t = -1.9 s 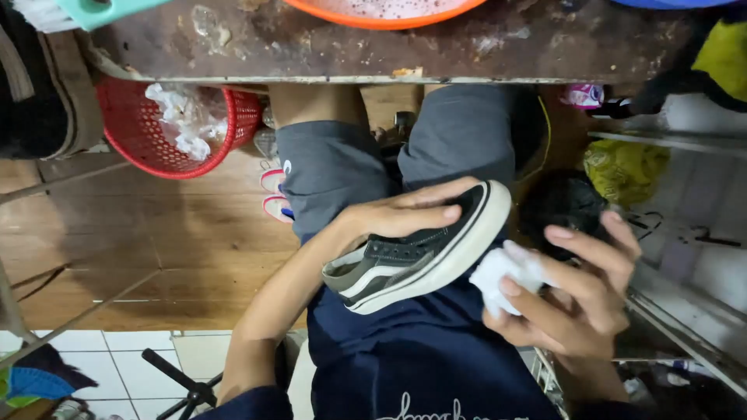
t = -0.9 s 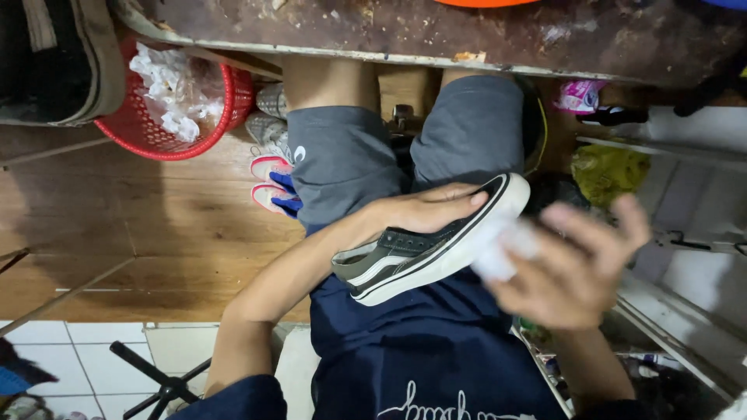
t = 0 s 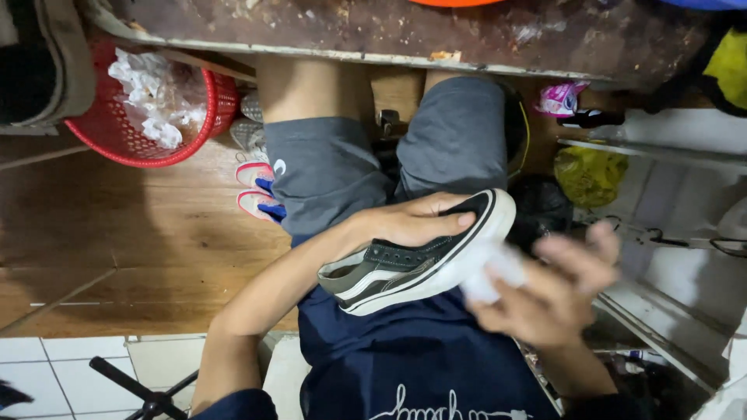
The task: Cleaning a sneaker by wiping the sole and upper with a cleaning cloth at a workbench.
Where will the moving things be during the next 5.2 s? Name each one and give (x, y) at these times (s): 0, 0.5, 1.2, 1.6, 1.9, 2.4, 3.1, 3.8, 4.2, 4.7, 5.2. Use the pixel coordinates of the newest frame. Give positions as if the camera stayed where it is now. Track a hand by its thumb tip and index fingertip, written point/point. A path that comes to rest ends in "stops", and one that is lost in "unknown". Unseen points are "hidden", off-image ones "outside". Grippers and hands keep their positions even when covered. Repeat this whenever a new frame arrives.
black sneaker with white stripe and sole: (420, 257) (424, 255) (419, 254) (427, 251) (430, 253) (429, 249) (432, 244) (438, 239) (431, 243) (423, 246) (422, 249)
small white cleaning sponge: (490, 272) (516, 248) (496, 264) (476, 274) (508, 246) (507, 241) (495, 254) (515, 241) (524, 228) (506, 235) (502, 237)
left hand: (468, 221)/(497, 213) (477, 214)/(498, 215) (460, 215)/(483, 202) (478, 216)/(498, 229) (490, 206)/(500, 223) (492, 195)/(503, 220) (496, 194)/(490, 221) (498, 195)/(473, 213) (483, 198)/(467, 219) (465, 196)/(456, 223) (468, 193)/(477, 227)
right hand: (466, 302)/(487, 271) (503, 265)/(515, 241) (480, 286)/(491, 279) (472, 283)/(475, 275) (495, 265)/(506, 247) (494, 251)/(511, 237) (485, 267)/(495, 257) (498, 252)/(520, 245) (502, 232)/(533, 226) (482, 255)/(511, 232) (482, 247)/(504, 236)

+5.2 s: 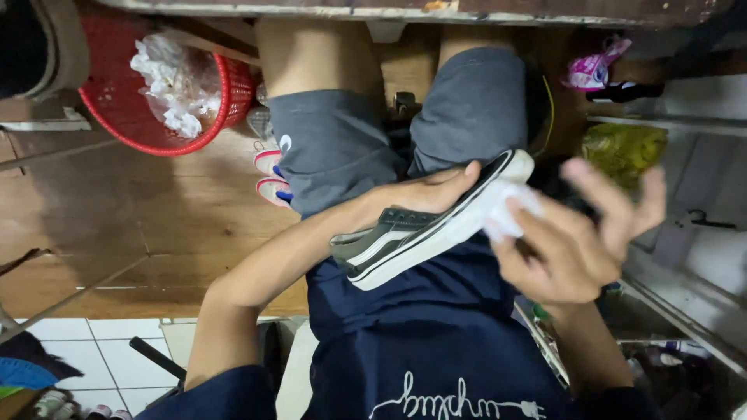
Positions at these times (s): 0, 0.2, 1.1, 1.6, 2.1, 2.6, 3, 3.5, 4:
black sneaker with white stripe and sole: (430, 228) (434, 222) (435, 225) (445, 224) (452, 225) (450, 223) (447, 222) (449, 220) (440, 232)
small white cleaning sponge: (508, 209) (469, 240) (507, 225) (595, 219) (513, 259) (494, 258) (536, 224) (553, 227) (548, 230)
left hand: (476, 167)/(488, 204) (477, 149)/(492, 176) (498, 166)/(489, 207) (522, 184)/(489, 196) (529, 186)/(496, 197) (524, 173)/(508, 204) (522, 164)/(495, 201) (510, 179)/(491, 193) (499, 192)/(496, 209)
right hand: (487, 219)/(510, 208) (462, 247)/(468, 256) (491, 233)/(511, 211) (581, 241)/(618, 221) (499, 277)/(518, 272) (484, 290)/(498, 280) (515, 248)/(542, 220) (523, 250)/(557, 223) (535, 236)/(549, 228)

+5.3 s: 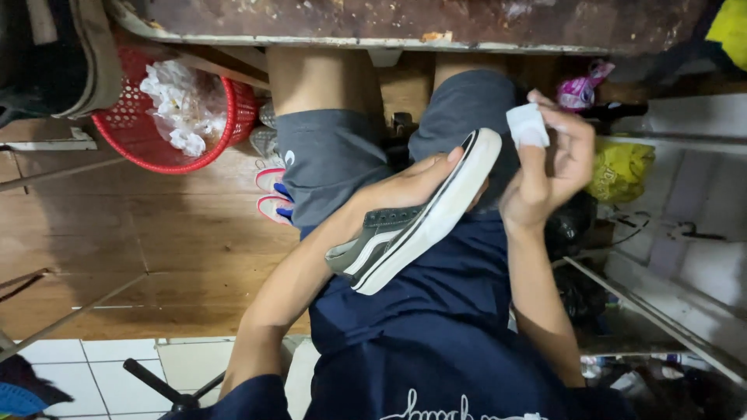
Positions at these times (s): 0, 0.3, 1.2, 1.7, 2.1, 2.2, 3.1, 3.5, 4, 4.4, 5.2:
black sneaker with white stripe and sole: (418, 219) (429, 205) (432, 183) (444, 182) (446, 186) (443, 195) (450, 221) (449, 223) (444, 226) (444, 217) (434, 224)
small white cleaning sponge: (528, 126) (498, 180) (512, 141) (532, 167) (468, 225) (511, 210) (493, 266) (492, 261) (476, 266) (540, 208) (499, 242)
left hand: (476, 166)/(484, 199) (478, 128)/(503, 144) (485, 92)/(501, 143) (501, 102)/(513, 159) (497, 100)/(528, 163) (497, 122)/(494, 169) (509, 155)/(507, 192) (511, 159)/(505, 199) (503, 173)/(497, 193) (506, 162)/(491, 183) (504, 172)/(478, 190)
right hand: (526, 131)/(543, 117) (487, 199)/(505, 177) (496, 147)/(504, 133) (502, 198)/(533, 182) (459, 258)/(463, 248) (494, 231)/(518, 214) (476, 309)/(485, 292) (474, 285)/(488, 279) (464, 296)/(464, 292) (508, 230)/(539, 203) (492, 249)/(499, 244)

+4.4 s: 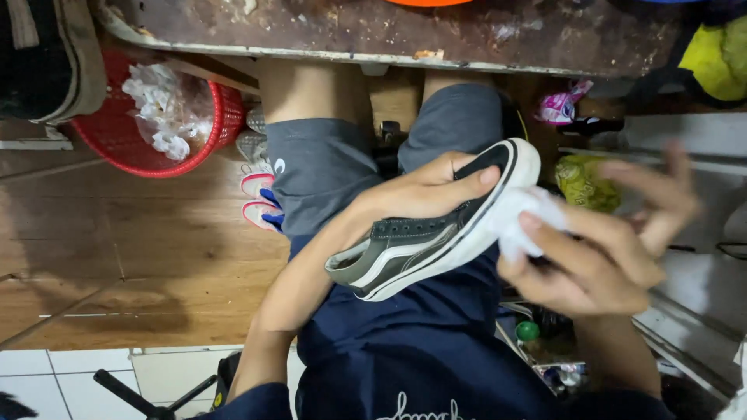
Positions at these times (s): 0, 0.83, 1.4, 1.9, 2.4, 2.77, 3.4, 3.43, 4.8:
black sneaker with white stripe and sole: (434, 229) (425, 236) (428, 242) (432, 268) (439, 268) (444, 260) (446, 254) (445, 256) (420, 257)
small white cleaning sponge: (529, 223) (489, 256) (450, 283) (488, 295) (506, 288) (537, 261) (464, 291) (472, 283) (513, 238)
left hand: (495, 176)/(480, 197) (494, 187)/(468, 204) (500, 184)/(475, 218) (502, 222)/(487, 245) (520, 206)/(490, 248) (527, 189)/(511, 254) (529, 222)/(576, 247) (526, 221)/(572, 249) (481, 198)/(483, 230)
right hand: (497, 243)/(527, 219) (482, 263)/(489, 258) (439, 302)/(437, 306) (473, 317)/(482, 311) (488, 308)/(499, 299) (522, 274)/(535, 253) (478, 321)/(468, 310) (479, 302)/(485, 301) (501, 257)/(513, 227)

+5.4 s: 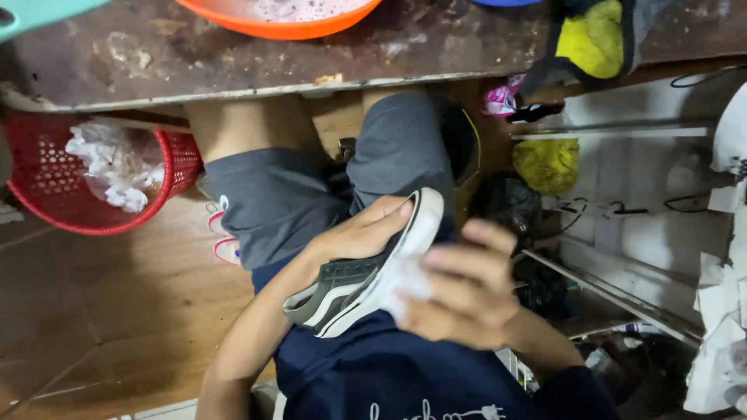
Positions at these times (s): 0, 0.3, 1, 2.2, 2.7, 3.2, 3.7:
small white cleaning sponge: (403, 287) (411, 279) (450, 234) outside outside (717, 162) (441, 266)
left hand: (409, 207)/(404, 231) (409, 208)/(408, 236) (420, 204)/(428, 229) (414, 206)/(416, 240) (414, 203)/(422, 231) (422, 201)/(437, 230) (422, 205)/(420, 232)
right hand: (404, 304)/(408, 297) (398, 308)/(403, 295) (429, 274)/(438, 250) outside unknown

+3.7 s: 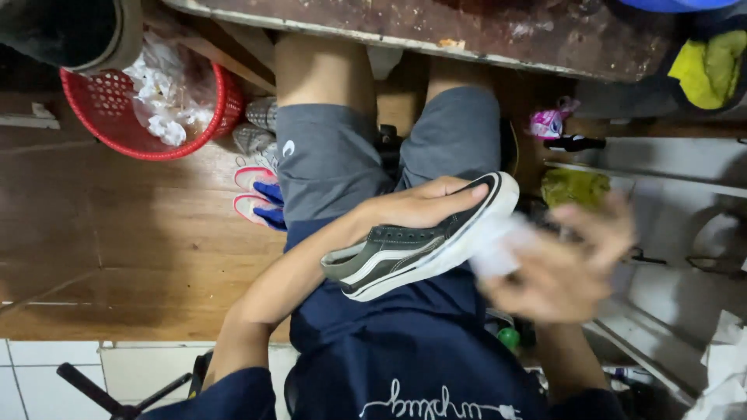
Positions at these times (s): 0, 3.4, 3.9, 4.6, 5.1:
black sneaker with white stripe and sole: (420, 243) (400, 184) (404, 196) (412, 222) (409, 224)
small white cleaning sponge: (500, 247) hidden hidden outside outside
left hand: (486, 189)/(471, 216) (448, 121)/(460, 93) unknown

